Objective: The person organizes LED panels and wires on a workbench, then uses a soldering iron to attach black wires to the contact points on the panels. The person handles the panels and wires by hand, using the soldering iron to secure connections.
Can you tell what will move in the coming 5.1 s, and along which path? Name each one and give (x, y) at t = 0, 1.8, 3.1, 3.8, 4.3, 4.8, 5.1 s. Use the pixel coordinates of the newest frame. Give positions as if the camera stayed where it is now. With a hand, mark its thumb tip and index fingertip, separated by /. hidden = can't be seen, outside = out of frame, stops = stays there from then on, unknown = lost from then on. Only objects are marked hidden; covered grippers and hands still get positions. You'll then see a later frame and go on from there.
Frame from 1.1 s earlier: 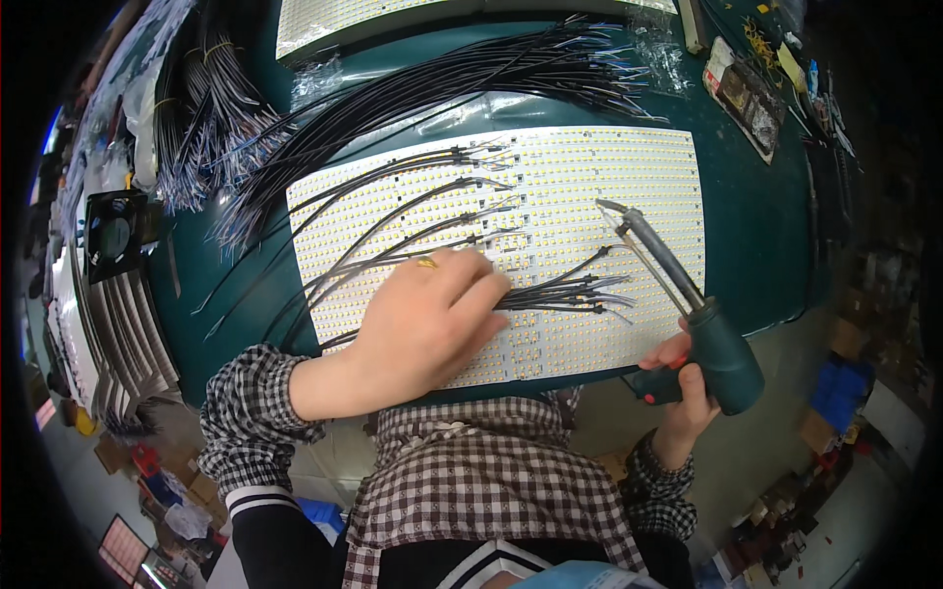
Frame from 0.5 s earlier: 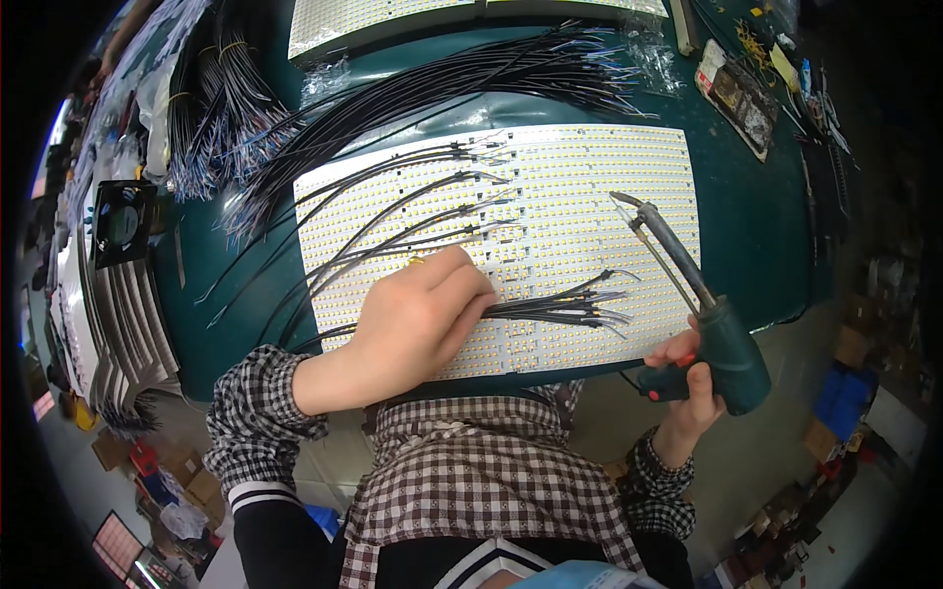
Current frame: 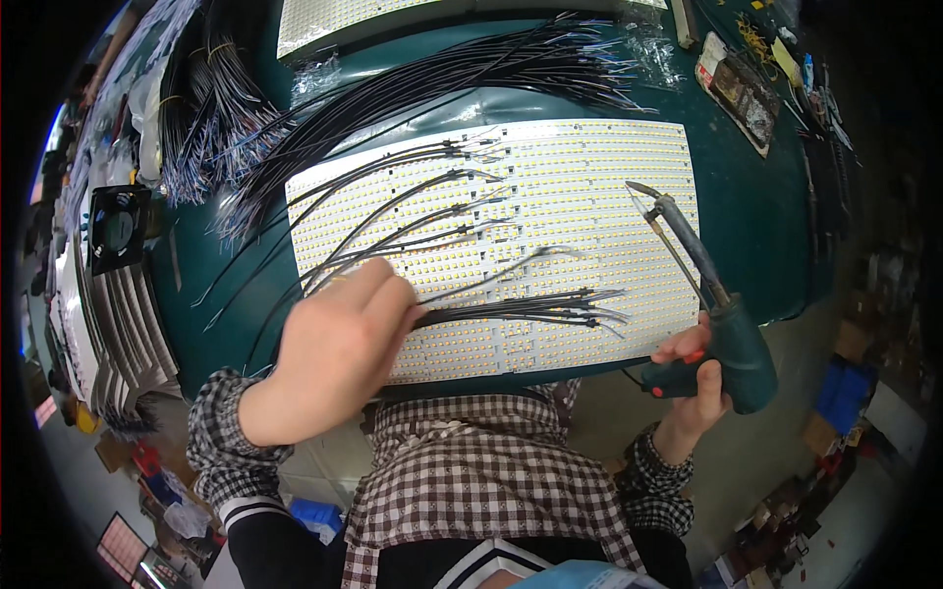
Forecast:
green soldering gun: (728, 315) (670, 330) (642, 327) (652, 326) (661, 328) (655, 330) (651, 329)
black two-core wire: (424, 303) (370, 293) (369, 294) (369, 292) (389, 305) stops
left hand: (411, 310)/(404, 304) (494, 249)/(487, 241) (492, 248)/(487, 241) (494, 250)/(488, 241) (496, 246)/(491, 236) stops
right hand: (707, 364)/(705, 312) (656, 386)/(646, 339) (616, 380)/(619, 358) (633, 379)/(629, 346) (644, 383)/(634, 345) (637, 385)/(627, 363) (632, 382)/(624, 364)

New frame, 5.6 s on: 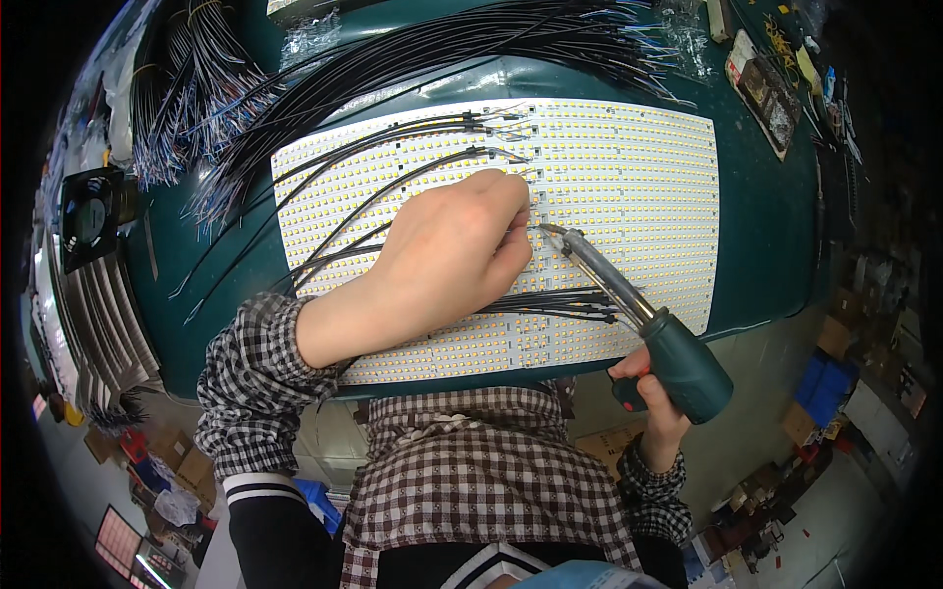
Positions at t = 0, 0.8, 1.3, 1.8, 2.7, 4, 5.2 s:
green soldering gun: (660, 324) (667, 324) (704, 331) (724, 340) (719, 340) (686, 350) (665, 345)
black two-core wire: (395, 300) (396, 300) (363, 248) stops
black two-core wire: hidden hidden (502, 300) (486, 298) (436, 298) (393, 289) (390, 291)
left hand: (513, 233)/(510, 222) (513, 231)/(509, 221) (489, 286)/(498, 266) (471, 303)/(462, 291) (496, 291)/(492, 281) (508, 254)/(503, 247) (511, 256)/(505, 248)
right hand: (630, 377)/(630, 357) (644, 379)/(639, 344) (681, 382)/(679, 329) (701, 392)/(699, 332) (693, 394)/(695, 327) (659, 409)/(655, 353) (643, 397)/(637, 370)

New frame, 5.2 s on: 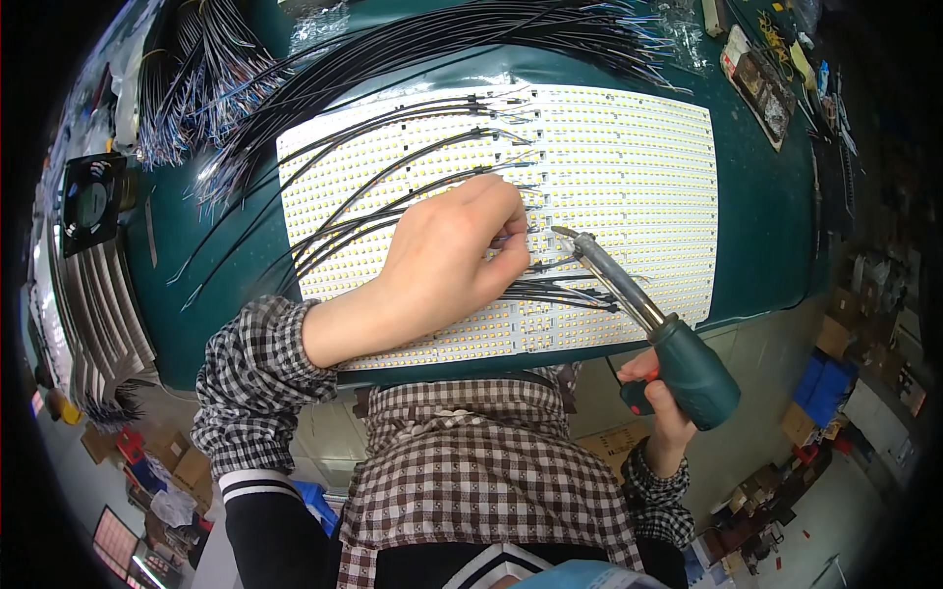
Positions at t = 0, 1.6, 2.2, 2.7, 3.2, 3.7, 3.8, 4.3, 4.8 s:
green soldering gun: (669, 331) (661, 327) (657, 326) (663, 328) (682, 327) (689, 286) (691, 288) (675, 308) (677, 323)
right hand: (648, 385)/(641, 359) (634, 378)/(641, 345) (632, 380)/(635, 356) (642, 380)/(637, 360) (665, 376)/(659, 323) (662, 342)/(665, 297) (669, 339)/(669, 301) (649, 354)/(665, 313) (654, 373)/(664, 322)

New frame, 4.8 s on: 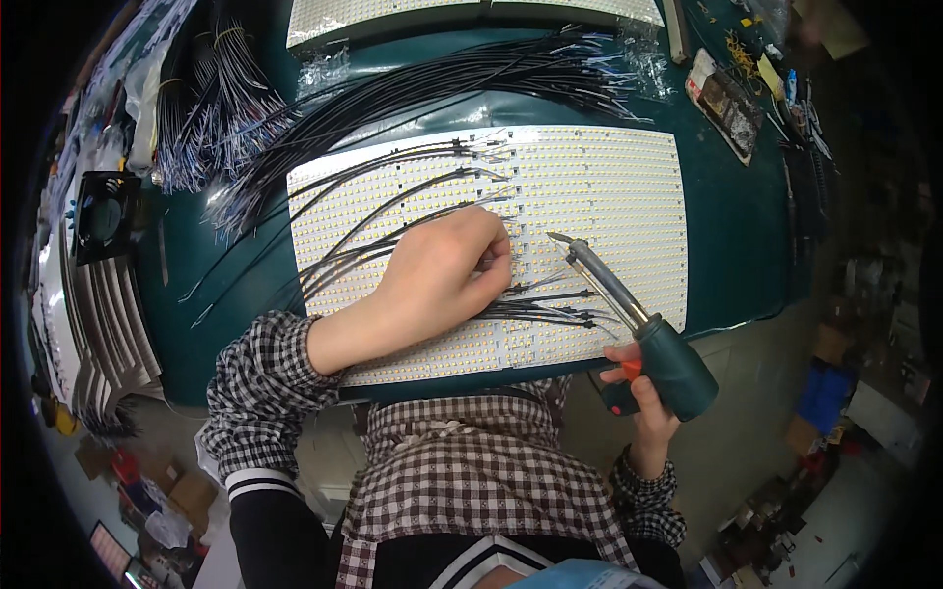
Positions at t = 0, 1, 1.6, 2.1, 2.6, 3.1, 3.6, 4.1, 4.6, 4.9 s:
green soldering gun: (651, 331) (640, 341) (636, 340) (634, 339) (645, 338) (676, 331) (686, 333) (687, 340) (682, 348) (669, 355)
black two-core wire: (389, 290) (392, 289) (392, 288) (393, 288) (390, 289) (380, 314) stops
black two-core wire: (510, 290) (510, 290) (510, 290) (510, 290) (510, 290) (504, 292) (451, 305) (425, 310) (401, 317) (399, 312)
left hand: (500, 261)/(495, 250) (502, 259)/(498, 252) (504, 262)/(498, 253) (504, 263)/(498, 253) (503, 261)/(500, 253) (489, 301)/(494, 288) (474, 303)/(476, 290) (508, 290)/(510, 279) (495, 282)/(491, 273) (497, 278)/(492, 269)
right hand: (632, 378)/(639, 332) (620, 391)/(615, 373) (607, 393)/(617, 363) (609, 388)/(614, 370) (625, 388)/(617, 374) (659, 378)/(656, 330) (669, 382)/(666, 330) (669, 387)/(666, 336) (666, 394)/(665, 339) (650, 405)/(643, 361)

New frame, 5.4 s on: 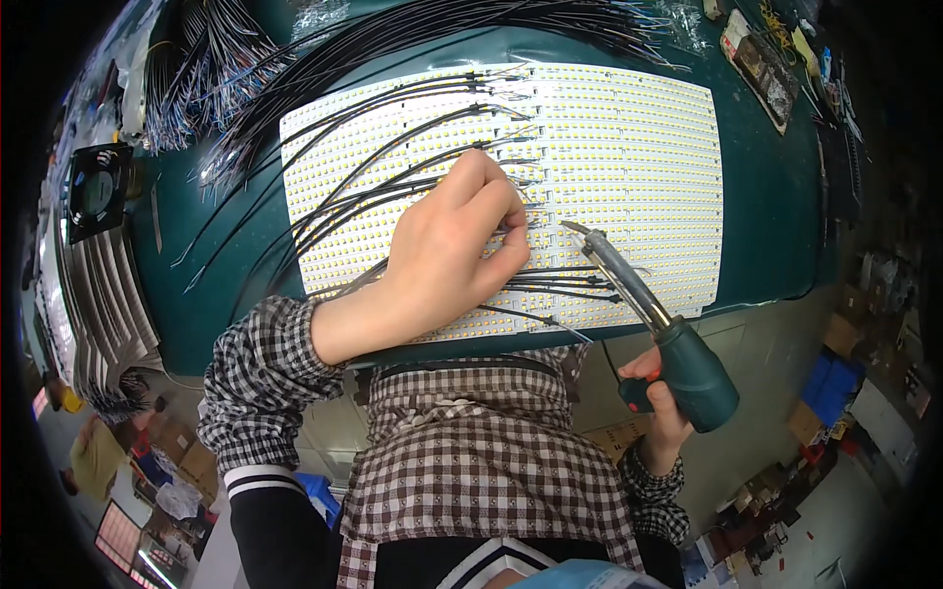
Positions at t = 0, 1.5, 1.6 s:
right hand: (649, 386)/(642, 363) (651, 375)/(646, 330) (653, 375)/(647, 329)

